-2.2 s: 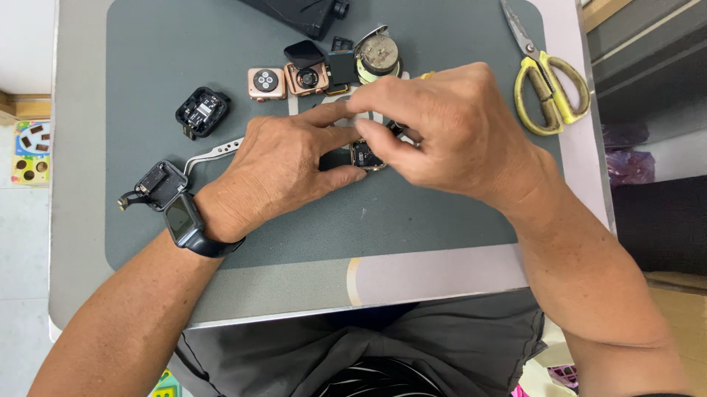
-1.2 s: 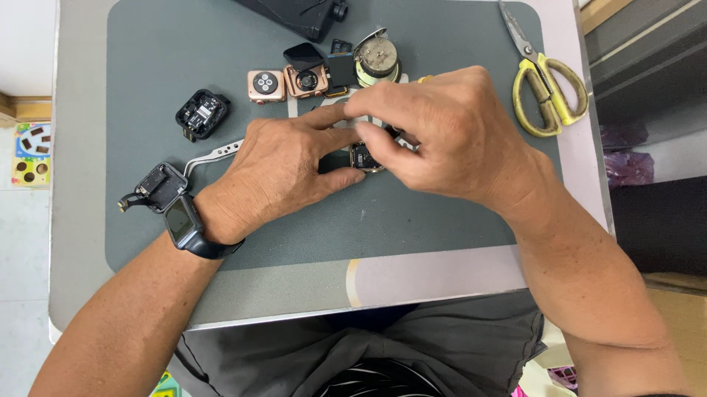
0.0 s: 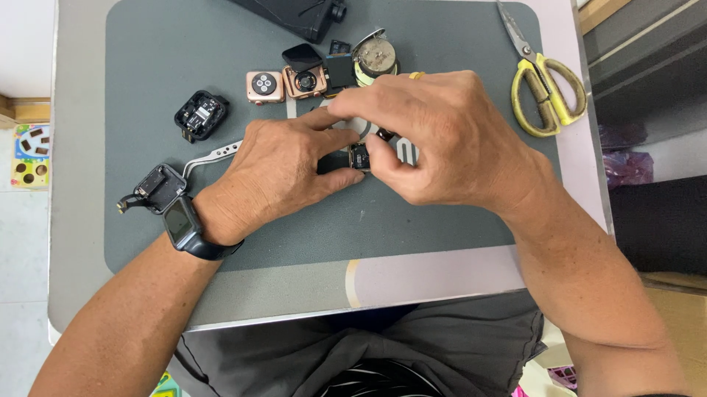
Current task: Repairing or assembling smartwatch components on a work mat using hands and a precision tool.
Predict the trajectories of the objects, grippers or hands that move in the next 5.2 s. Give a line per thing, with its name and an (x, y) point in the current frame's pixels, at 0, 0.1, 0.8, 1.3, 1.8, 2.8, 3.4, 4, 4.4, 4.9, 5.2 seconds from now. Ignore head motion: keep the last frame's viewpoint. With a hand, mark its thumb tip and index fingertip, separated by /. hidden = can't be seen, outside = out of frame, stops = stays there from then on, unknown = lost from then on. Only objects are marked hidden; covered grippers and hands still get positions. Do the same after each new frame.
right hand: (381, 127)/(337, 110) (374, 116)/(345, 118) (364, 117)/(340, 100) (380, 111)/(340, 100) (376, 115)/(332, 109) (381, 121)/(343, 111) (385, 125)/(342, 103) (376, 126)/(346, 102) (380, 120)/(344, 107) (377, 113)/(350, 113) (382, 121)/(345, 109)

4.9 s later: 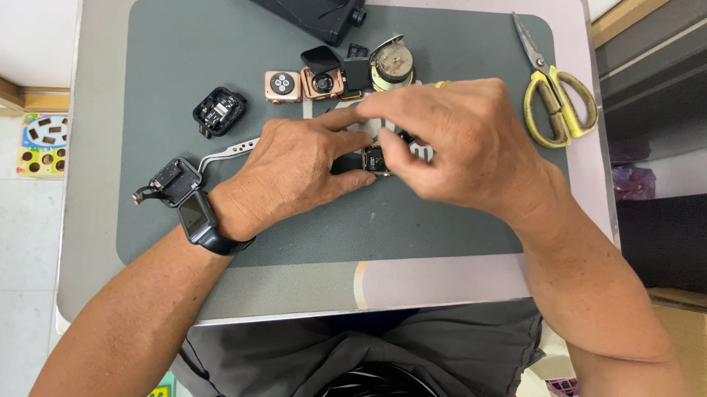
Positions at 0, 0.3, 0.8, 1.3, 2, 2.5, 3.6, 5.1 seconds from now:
right hand: (396, 117)/(370, 116) (400, 125)/(366, 111) (391, 111)/(374, 108) (395, 119)/(375, 123) (398, 127)/(369, 109) (387, 120)/(373, 112) (389, 119)/(367, 101) (386, 121)/(371, 97)

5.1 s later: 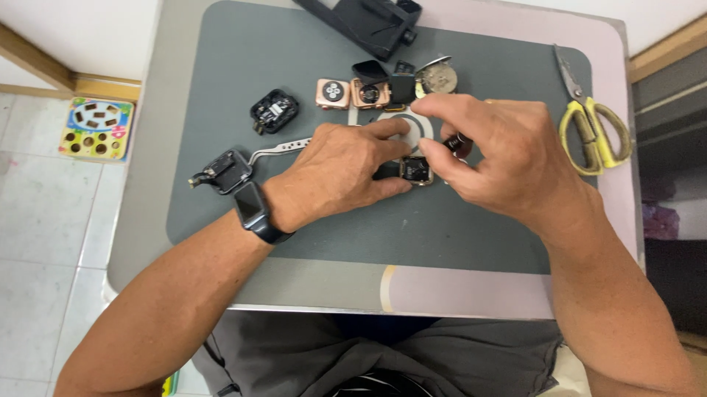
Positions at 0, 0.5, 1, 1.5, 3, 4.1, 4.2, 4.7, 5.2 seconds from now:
right hand: (431, 133)/(422, 109) (438, 134)/(420, 115) (441, 142)/(410, 119) (432, 133)/(423, 118) (439, 130)/(418, 116) (443, 136)/(414, 122) (432, 128)/(422, 120) (440, 136)/(418, 116) (435, 141)/(416, 124)

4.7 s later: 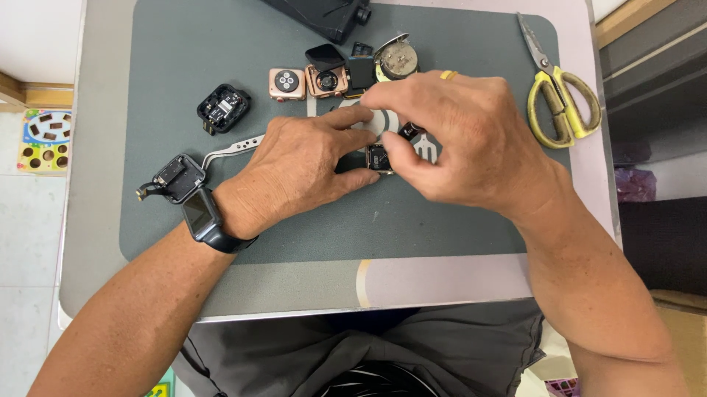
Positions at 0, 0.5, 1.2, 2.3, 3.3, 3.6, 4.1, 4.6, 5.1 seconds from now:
right hand: (399, 122)/(372, 102) (394, 127)/(371, 111) (396, 123)/(372, 114) (396, 128)/(357, 115) (390, 113)/(375, 99) (386, 118)/(383, 107) (390, 115)/(377, 114) (390, 116)/(377, 116) (398, 126)/(369, 112)

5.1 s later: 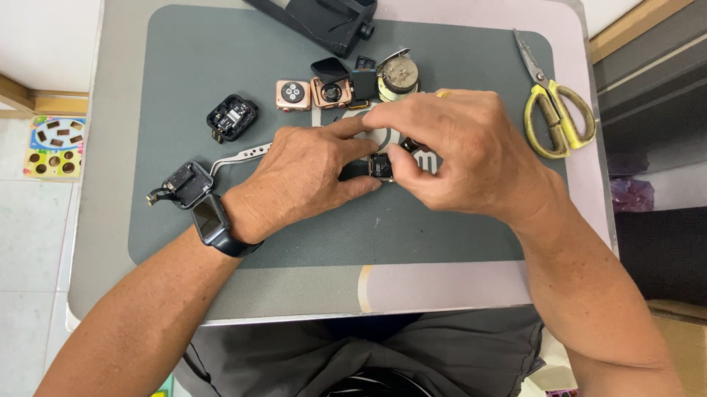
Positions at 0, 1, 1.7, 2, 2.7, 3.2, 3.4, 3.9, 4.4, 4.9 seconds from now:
right hand: (399, 136)/(372, 123) (389, 131)/(376, 123) (399, 141)/(367, 126) (393, 132)/(376, 125) (393, 126)/(386, 126) (401, 136)/(371, 123) (390, 130)/(382, 124) (393, 127)/(383, 122) (400, 134)/(372, 123) (395, 134)/(372, 125)

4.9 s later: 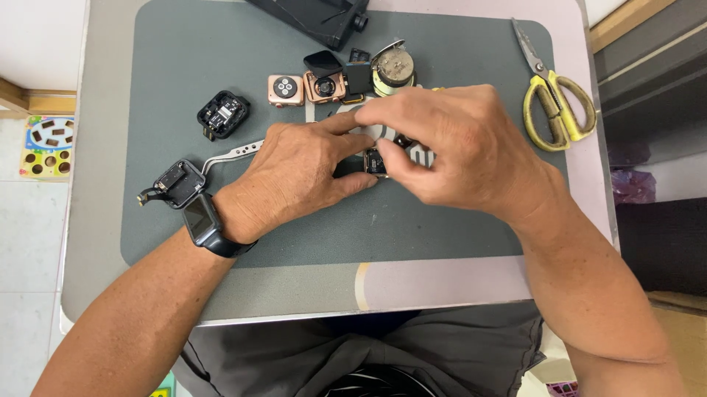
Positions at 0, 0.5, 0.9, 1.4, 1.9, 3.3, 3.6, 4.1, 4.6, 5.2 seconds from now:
right hand: (389, 129)/(364, 120) (387, 126)/(376, 119) (386, 125)/(374, 118) (389, 122)/(377, 118) (391, 133)/(361, 122) (387, 124)/(379, 122) (383, 128)/(373, 124) stops

